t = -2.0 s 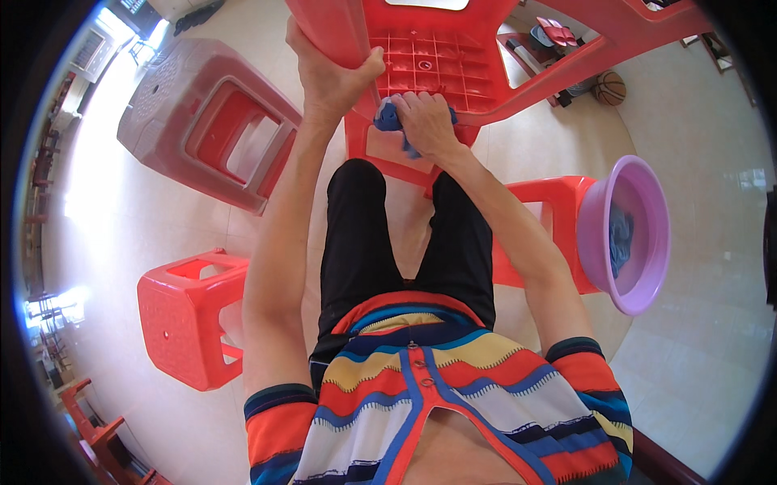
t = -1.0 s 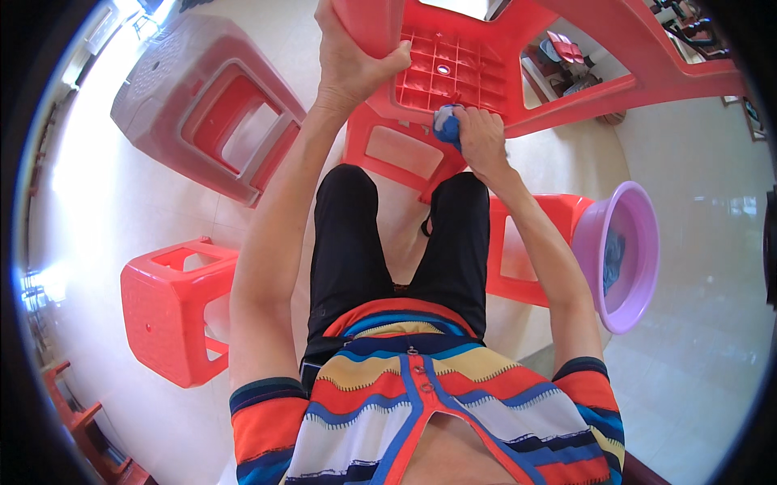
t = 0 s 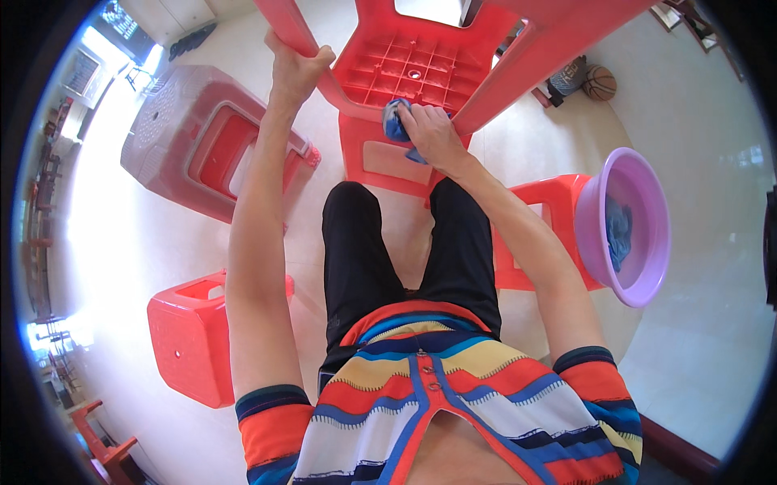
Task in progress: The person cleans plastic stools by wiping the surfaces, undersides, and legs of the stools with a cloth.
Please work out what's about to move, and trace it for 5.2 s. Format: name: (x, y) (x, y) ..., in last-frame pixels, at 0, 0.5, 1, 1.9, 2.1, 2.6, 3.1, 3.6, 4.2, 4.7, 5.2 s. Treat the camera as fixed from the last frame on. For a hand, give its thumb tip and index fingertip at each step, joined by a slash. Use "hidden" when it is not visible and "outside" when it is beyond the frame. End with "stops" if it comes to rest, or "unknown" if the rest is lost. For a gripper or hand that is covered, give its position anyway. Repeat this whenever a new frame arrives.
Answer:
red plastic stool: (418, 61) (445, 43) (438, 29) (392, 58) (398, 56) (402, 60) (397, 60) (396, 65) (396, 71) (403, 59) (403, 37)
blue cloth: (397, 122) (475, 159) (474, 115) (425, 134) (454, 114) (451, 116) (420, 150) (449, 113) (426, 137) (431, 129) (461, 108)
left hand: (328, 47)/(283, 26) (453, 86)/(426, 52) (418, 66)/(429, 87) (331, 67)/(365, 78) (333, 63)/(368, 74) (331, 65)/(368, 74) (332, 68)/(367, 70) (327, 69)/(362, 74) (335, 68)/(368, 71) (340, 64)/(370, 71) (309, 67)/(347, 70)
right hand: (412, 128)/(407, 113) (488, 153)/(491, 133) (470, 119)/(472, 98) (431, 121)/(436, 109) (457, 108)/(459, 91) (453, 110)/(459, 90) (434, 133)/(440, 118) (433, 101)/(435, 105) (430, 107)/(429, 108) (425, 112)/(423, 116) (443, 101)/(445, 104)

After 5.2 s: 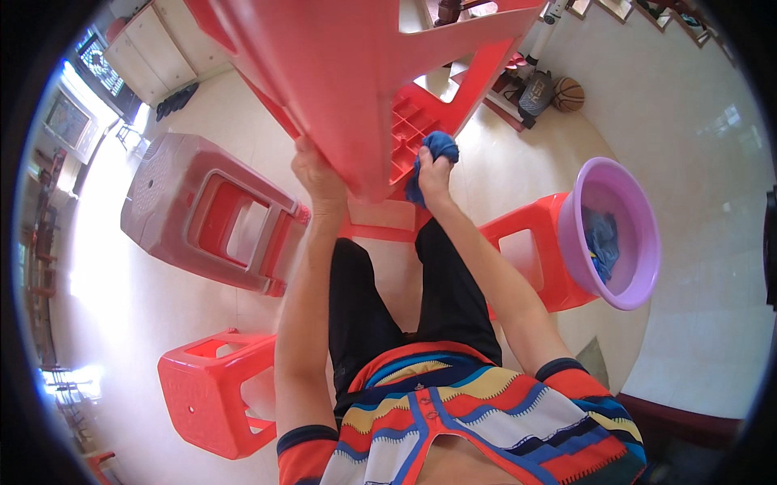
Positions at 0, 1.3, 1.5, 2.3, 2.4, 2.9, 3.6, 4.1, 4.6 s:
red plastic stool: (370, 97) (376, 126) (380, 126) (386, 114) (381, 114) (384, 110) (381, 113) stops
blue cloth: (437, 152) (424, 175) (381, 184) (417, 179) (414, 177) (477, 105) (460, 153) (439, 176) (498, 141)
left hand: (288, 138)/(324, 135) (265, 120)/(286, 102) (264, 115)/(271, 101) (388, 202)/(381, 191) (398, 195)/(392, 183) (400, 186)/(390, 179) (395, 181)/(390, 178) stops
right hand: (419, 147)/(421, 150) (435, 171)/(433, 166) (399, 189)/(399, 179) (431, 178)/(430, 171) (430, 179)/(429, 171) (497, 113)/(481, 84) (488, 144)/(485, 141) (459, 170)/(465, 173) (505, 114)/(502, 110)

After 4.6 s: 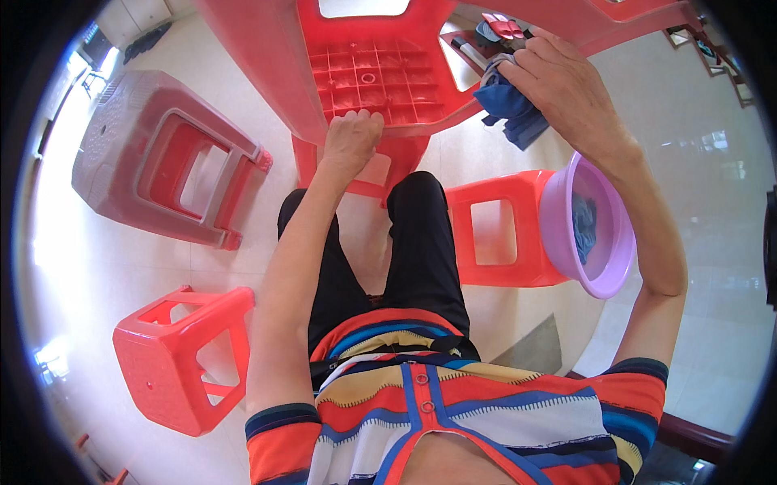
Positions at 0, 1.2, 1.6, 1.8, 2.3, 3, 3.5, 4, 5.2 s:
red plastic stool: (368, 61) (371, 55) (421, 19) (407, 40) (393, 44) (373, 48) (374, 43) (377, 42) (426, 28)
blue cloth: (507, 105) (414, 136) (296, 87) (291, 83) (306, 101) (318, 140) (311, 136) (301, 109) (318, 71)
left hand: (372, 132)/(369, 129) (375, 133)/(374, 128) (372, 135)/(376, 120) (384, 138)/(383, 116) (377, 138)/(377, 104) (363, 162)/(368, 149) outside unknown
right hand: (522, 80)/(520, 75) (427, 123)/(424, 118) (319, 36)/(324, 11) (280, 85)/(303, 38) (291, 109)/(302, 69) (325, 136)/(330, 116) (319, 122)/(317, 100) (287, 115)/(291, 86) (328, 41)/(324, 18)

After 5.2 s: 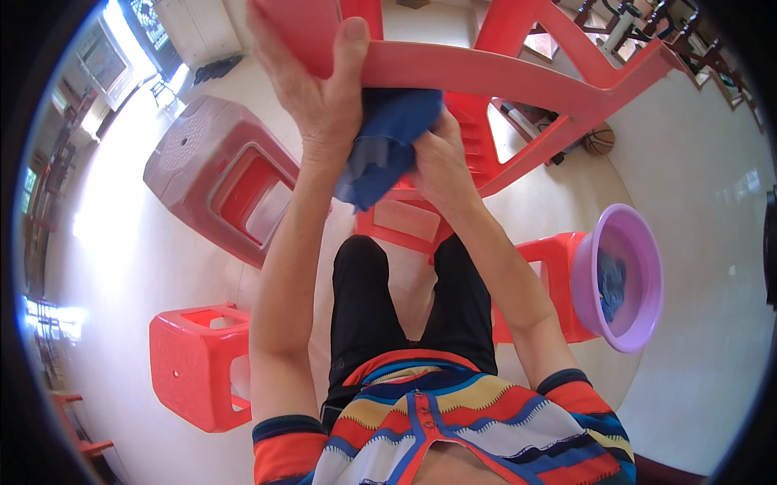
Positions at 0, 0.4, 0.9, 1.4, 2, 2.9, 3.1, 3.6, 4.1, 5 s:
red plastic stool: (467, 109) (398, 115) (478, 120) (446, 115) (499, 129) (436, 123) (436, 123) (432, 124) (435, 123) (454, 122)
blue cloth: (386, 139) (441, 124) (384, 120) (531, 138) (413, 122) (370, 159) (386, 178) (369, 169) (361, 162) (522, 145)
left hand: (366, 23)/(255, 6) (370, 24)/(253, 4) (363, 27)/(246, 9) (362, 20)/(251, 2) (349, 22)/(247, 6) (358, 26)/(258, 8) (365, 24)/(260, 3) (364, 25)/(261, 1) (348, 14)/outside (358, 22)/(249, 7)
right hand: (395, 116)/(391, 96) (471, 96)/(464, 69) (390, 100)/(392, 69) (553, 114)/(532, 97) (427, 97)/(430, 73) (376, 145)/(373, 130) (382, 168)/(383, 160) (373, 164)/(376, 152) (367, 153)/(370, 133) (546, 125)/(532, 112)

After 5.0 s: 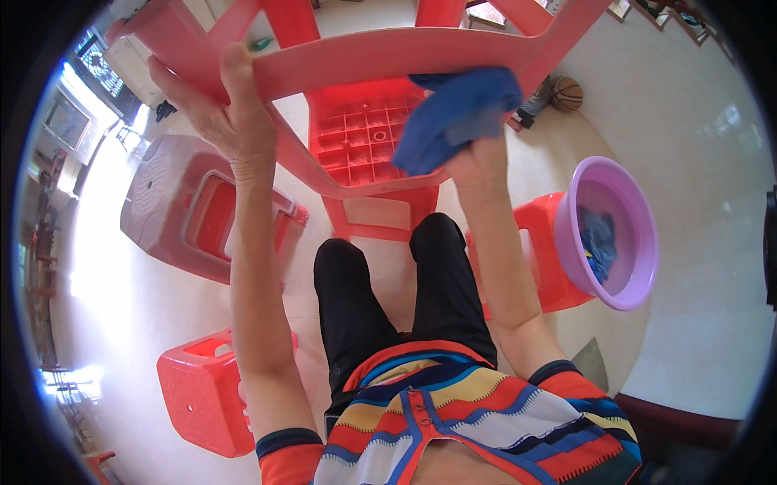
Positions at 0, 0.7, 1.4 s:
red plastic stool: (374, 109) (366, 117) (366, 129)
blue cloth: (459, 115) (469, 123) (431, 171)
left hand: (242, 43)/(157, 57) (247, 44)/(159, 54) (239, 22)/(150, 43)
right hand: (482, 88)/(462, 78) (471, 115)/(469, 96) (449, 174)/(442, 167)

